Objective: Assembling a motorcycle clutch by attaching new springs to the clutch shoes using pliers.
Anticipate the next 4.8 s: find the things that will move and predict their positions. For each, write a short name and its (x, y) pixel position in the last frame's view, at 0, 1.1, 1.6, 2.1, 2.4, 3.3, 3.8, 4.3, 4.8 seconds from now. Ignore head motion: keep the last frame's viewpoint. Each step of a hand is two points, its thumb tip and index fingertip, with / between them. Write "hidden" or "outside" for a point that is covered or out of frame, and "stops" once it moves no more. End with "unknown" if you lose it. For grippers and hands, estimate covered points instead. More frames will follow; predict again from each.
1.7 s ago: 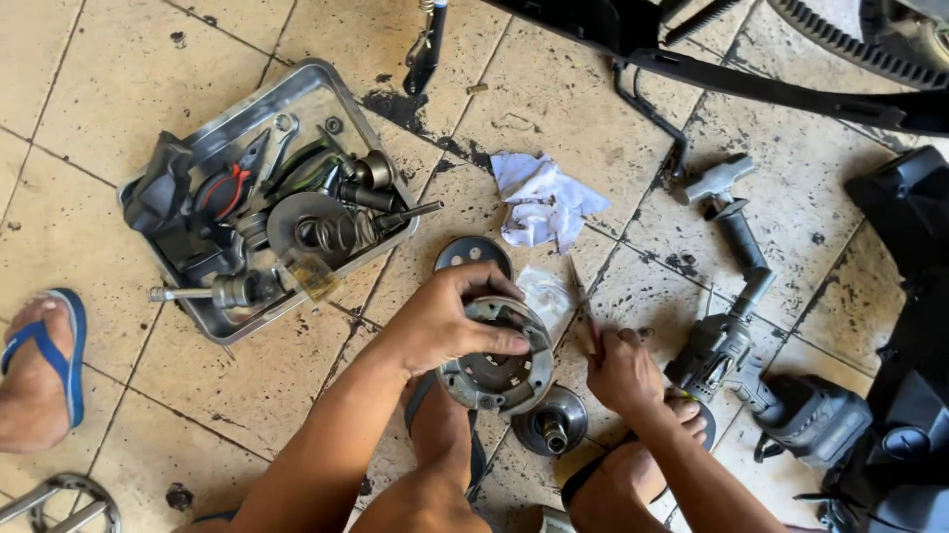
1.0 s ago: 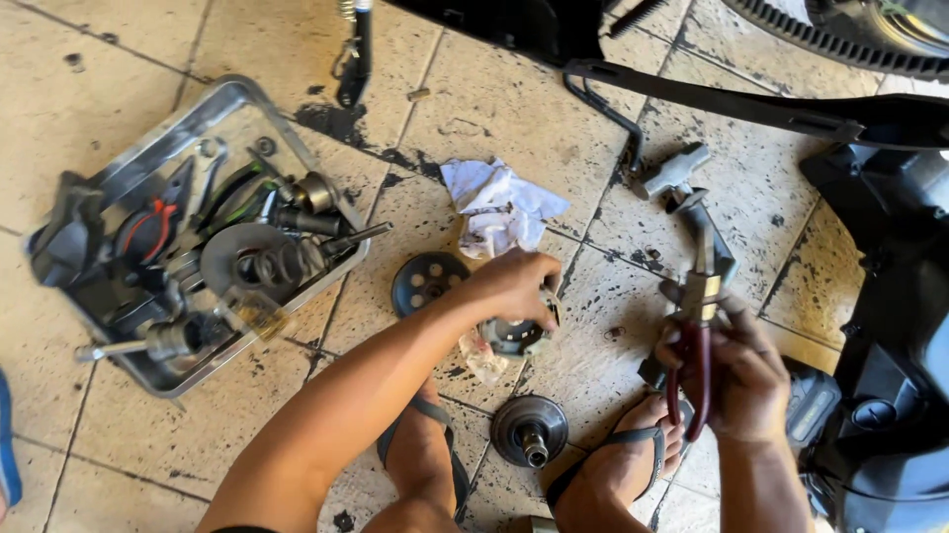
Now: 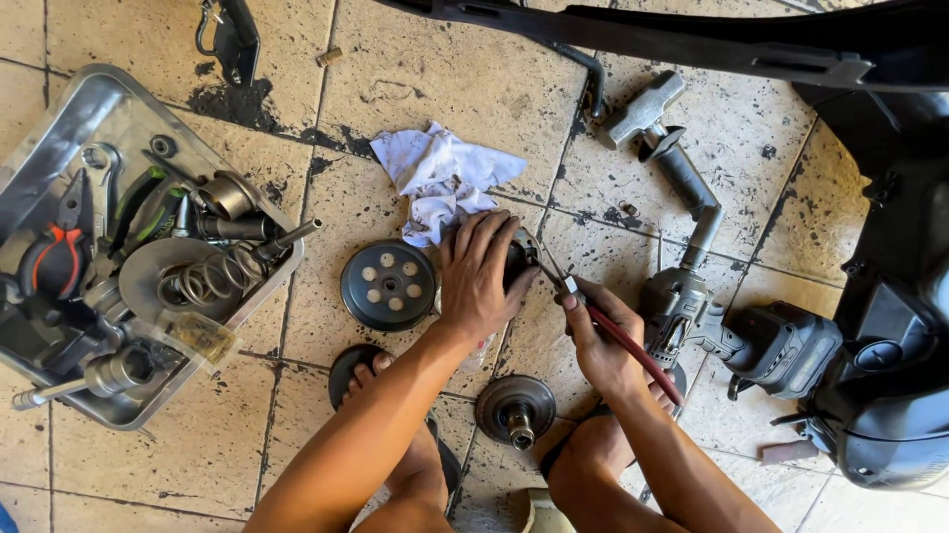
long-nose pliers with dark red handles: (589, 311) (602, 283) (598, 294) (584, 312) (570, 307) (579, 219) (678, 264) (725, 301) (721, 295)
left hand: (540, 270)/(517, 222) (540, 271)/(513, 255) (535, 267)/(520, 258) (535, 268)/(522, 233) (538, 269)/(525, 226) (540, 264)/(524, 234) (516, 235)/(488, 211) (602, 312)/(602, 299) (529, 254)/(526, 246)
right hand: (570, 294)/(568, 279) (583, 264)/(571, 271) (581, 277)/(571, 285) (579, 295)/(565, 288) (553, 293)/(556, 267) (542, 217)/(556, 246) (649, 241)/(647, 269) (683, 278)/(689, 273) (690, 273)/(693, 272)

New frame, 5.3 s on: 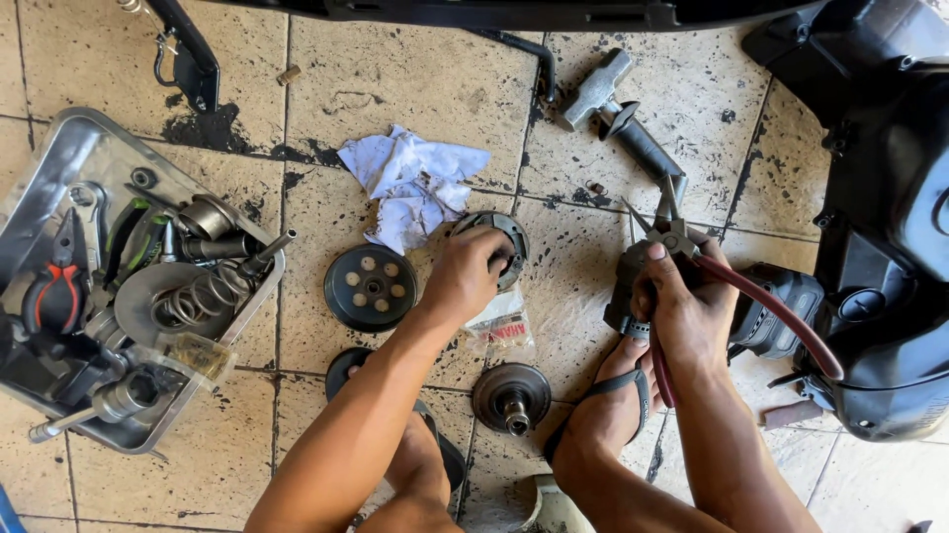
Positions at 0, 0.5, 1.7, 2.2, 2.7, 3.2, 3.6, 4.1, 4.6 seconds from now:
long-nose pliers with dark red handles: (690, 264) (658, 268) (586, 269) (568, 288) (556, 235) (590, 242) (576, 260) (549, 278) (551, 204)
left hand: (504, 261)/(512, 250) (500, 255)/(511, 248) (505, 238)/(506, 226) (527, 257)/(504, 217) (533, 250)/(500, 236) (531, 251)/(493, 217) (532, 256)/(498, 227) stops
right hand: (656, 246)/(659, 244) (627, 257)/(627, 251) (550, 267)/(551, 263) (541, 282)/(549, 259) (520, 239)/(530, 255) (555, 242)/(554, 255) (550, 259)/(544, 259) (529, 267)/(533, 247) (518, 210)/(523, 227)

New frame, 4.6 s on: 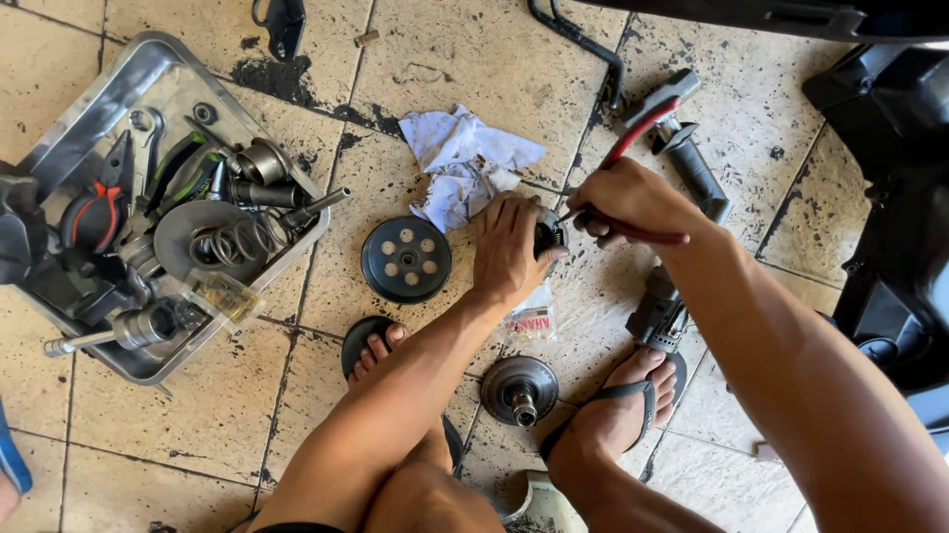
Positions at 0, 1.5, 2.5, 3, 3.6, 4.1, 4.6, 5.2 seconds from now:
round metal clutch shoe assembly: (543, 234) (519, 223) (524, 220) (523, 222) (526, 218) (531, 217) (539, 224) (534, 212)
long-nose pliers with dark red handles: (605, 204) (622, 198) (667, 234) (672, 244) (628, 258) (619, 267) (590, 279) (596, 216)
left hand: (573, 251)/(542, 219) (506, 212)/(495, 184) (528, 240)/(535, 228) (524, 236)/(529, 233) (542, 225)/(552, 221) (550, 233)/(555, 220) (547, 238)/(547, 197) (552, 232)/(538, 181)
right hand: (572, 205)/(572, 223) (628, 214)/(658, 150) (630, 227)/(699, 176) (638, 232)/(701, 177) (611, 244)/(607, 283) (605, 259)/(604, 284) (574, 263)/(575, 257) (568, 214)/(566, 221)

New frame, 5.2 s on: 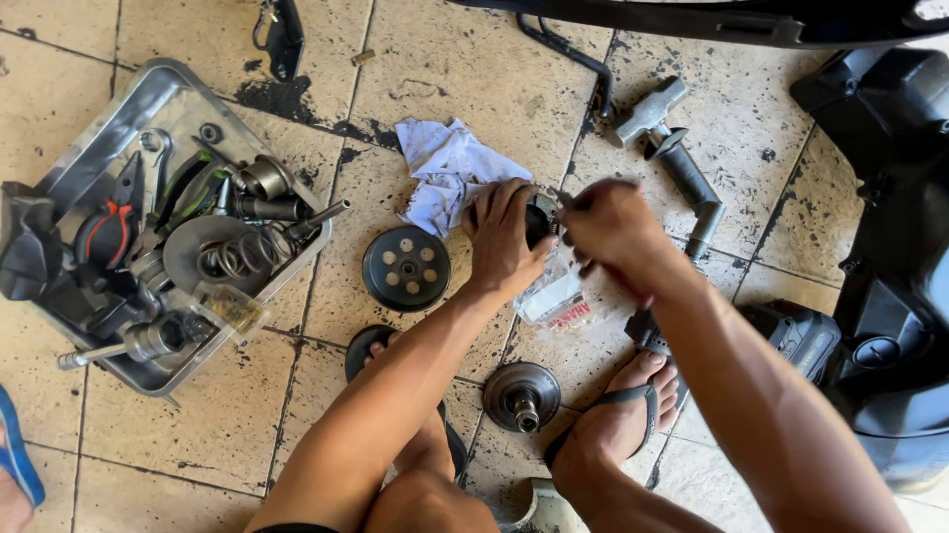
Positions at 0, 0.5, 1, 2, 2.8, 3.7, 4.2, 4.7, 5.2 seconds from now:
round metal clutch shoe assembly: (534, 221) (536, 223) (530, 230) (584, 264) (567, 309) (577, 332) (593, 315) (565, 329) (525, 283)
left hand: (552, 240)/(536, 190) (557, 239)/(540, 193) (536, 285)/(528, 182) (538, 258)/(541, 204) (544, 225)/(567, 257) (564, 252)/(581, 265) (558, 226)/(603, 233) (553, 261)/(571, 281) (511, 256)/(503, 254)
right hand: (566, 221)/(565, 228) (574, 209)/(580, 217) (605, 235)/(612, 206) (667, 221)/(592, 215) (652, 242)/(558, 225) (650, 202)/(555, 246) (654, 180)/(562, 222) (652, 210)/(566, 227) (605, 255)/(574, 252)

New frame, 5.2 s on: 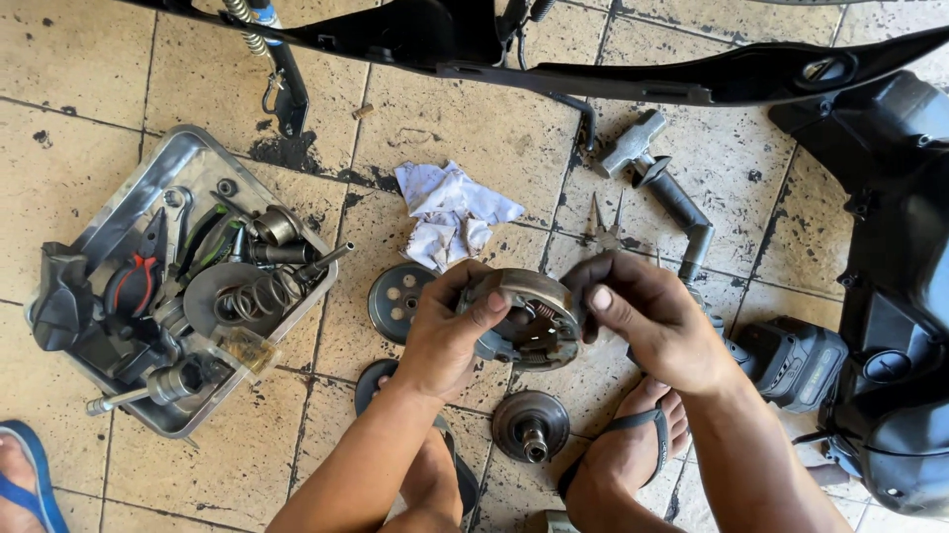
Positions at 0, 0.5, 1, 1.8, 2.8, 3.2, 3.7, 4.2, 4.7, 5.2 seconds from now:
round metal clutch shoe assembly: (522, 317) (524, 363) (524, 353) (407, 308) (412, 305) (414, 304) (412, 304) (421, 304) (408, 356) (373, 356)
dark clutch bell with round holes: (400, 302) (400, 302) (400, 302) (400, 302) (412, 308) (414, 306) (413, 307) (421, 307) (408, 359) (373, 359)
left hand: (508, 292)/(501, 289) (498, 295)/(516, 306) (430, 328)/(426, 299) (393, 322)/(374, 305) (395, 315)/(374, 301) (398, 320)/(370, 305) (398, 336)/(379, 301) (442, 342)/(395, 264) (438, 414)/(380, 309) (301, 324)/(395, 277)
right hand: (595, 287)/(568, 284) (562, 376)/(519, 374) (552, 349)/(536, 334) (436, 308)/(431, 278) (429, 340)/(430, 332) (435, 357)/(429, 339) (433, 369)/(428, 322) (459, 336)/(437, 329) (412, 365)/(413, 293) (399, 383)/(381, 303)

